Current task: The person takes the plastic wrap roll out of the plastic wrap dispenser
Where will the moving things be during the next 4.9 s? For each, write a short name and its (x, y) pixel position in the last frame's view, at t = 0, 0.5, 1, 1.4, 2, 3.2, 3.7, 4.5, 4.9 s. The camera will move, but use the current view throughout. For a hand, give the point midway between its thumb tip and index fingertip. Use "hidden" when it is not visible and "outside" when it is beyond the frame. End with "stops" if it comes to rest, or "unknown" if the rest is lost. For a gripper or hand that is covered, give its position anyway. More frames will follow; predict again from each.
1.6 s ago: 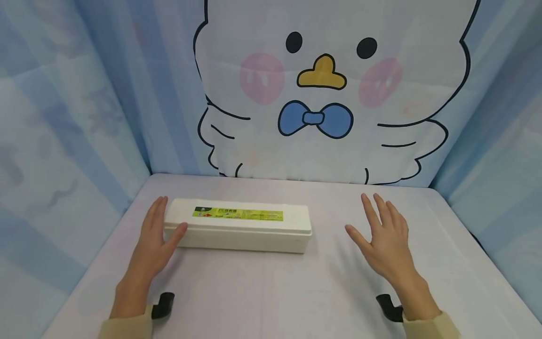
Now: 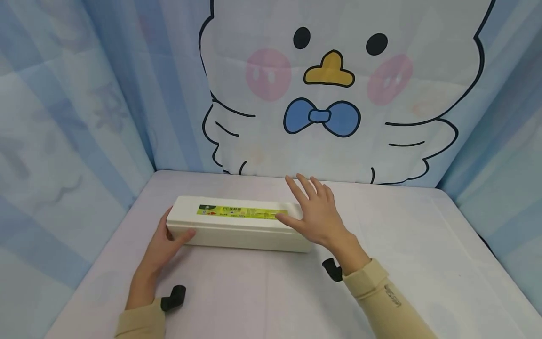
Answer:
white dispenser lid with green label: (242, 215) (242, 215) (241, 214) (242, 215) (247, 206) (293, 189) (314, 192) (340, 191) (351, 195)
right hand: (285, 196) (268, 212) (268, 219) (268, 218) (273, 212) (319, 203) (337, 207) (362, 208) (371, 212)

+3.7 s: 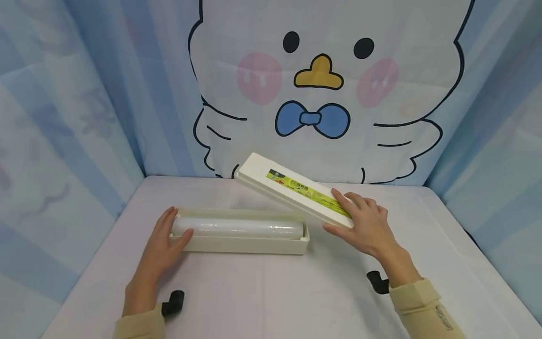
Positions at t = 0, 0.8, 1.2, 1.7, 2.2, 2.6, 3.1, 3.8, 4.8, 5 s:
white dispenser lid with green label: (307, 193) (332, 191) (343, 195) (360, 202) (372, 210) (376, 217) (380, 224) (387, 232) (383, 238) (381, 239)
right hand: (329, 207) (353, 208) (362, 211) (378, 218) (389, 227) (393, 233) (398, 240) (405, 247) (396, 255) (395, 258)

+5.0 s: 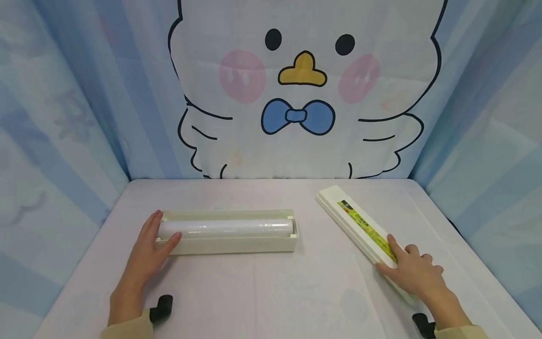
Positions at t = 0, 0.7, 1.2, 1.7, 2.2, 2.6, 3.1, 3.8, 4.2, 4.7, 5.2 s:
right hand: (382, 250) (380, 247) (376, 236) (365, 228) (351, 222) (339, 216) (324, 213) (305, 211) (294, 211) (280, 212) (271, 216)

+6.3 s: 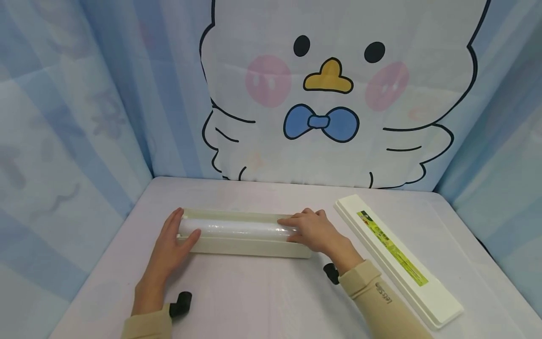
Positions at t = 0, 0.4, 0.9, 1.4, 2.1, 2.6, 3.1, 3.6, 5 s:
plastic wrap roll: (245, 230) (245, 229) (246, 227) (245, 226) (245, 227) (245, 226) (246, 225) (251, 224) (282, 214)
right hand: (284, 231) (284, 230) (283, 225) (283, 222) (272, 227) (272, 226) (273, 225) (278, 225) (312, 221)

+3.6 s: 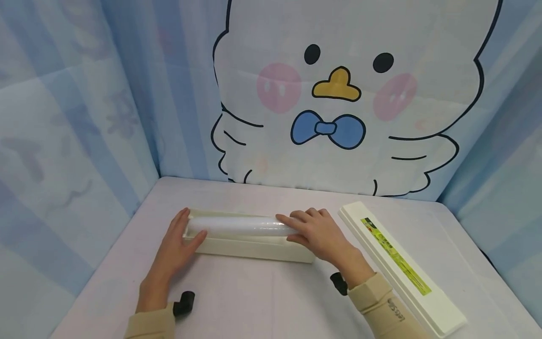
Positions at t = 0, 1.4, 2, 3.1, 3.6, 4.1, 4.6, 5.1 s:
plastic wrap roll: (257, 226) (288, 217) (310, 215) (349, 227) (355, 231) (362, 235) (368, 241) (371, 247)
right hand: (284, 228) (318, 225) (338, 227) (374, 240) (378, 246) (386, 250) (391, 256) (396, 263)

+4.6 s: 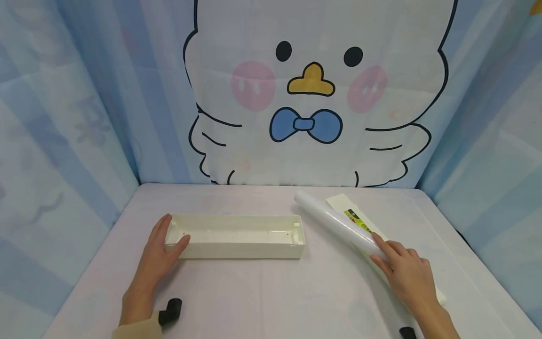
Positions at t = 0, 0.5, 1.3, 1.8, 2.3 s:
plastic wrap roll: (350, 233) (353, 238) (354, 243) (349, 250) (345, 252)
right hand: (372, 245) (378, 252) (375, 259) (366, 269) (361, 275)

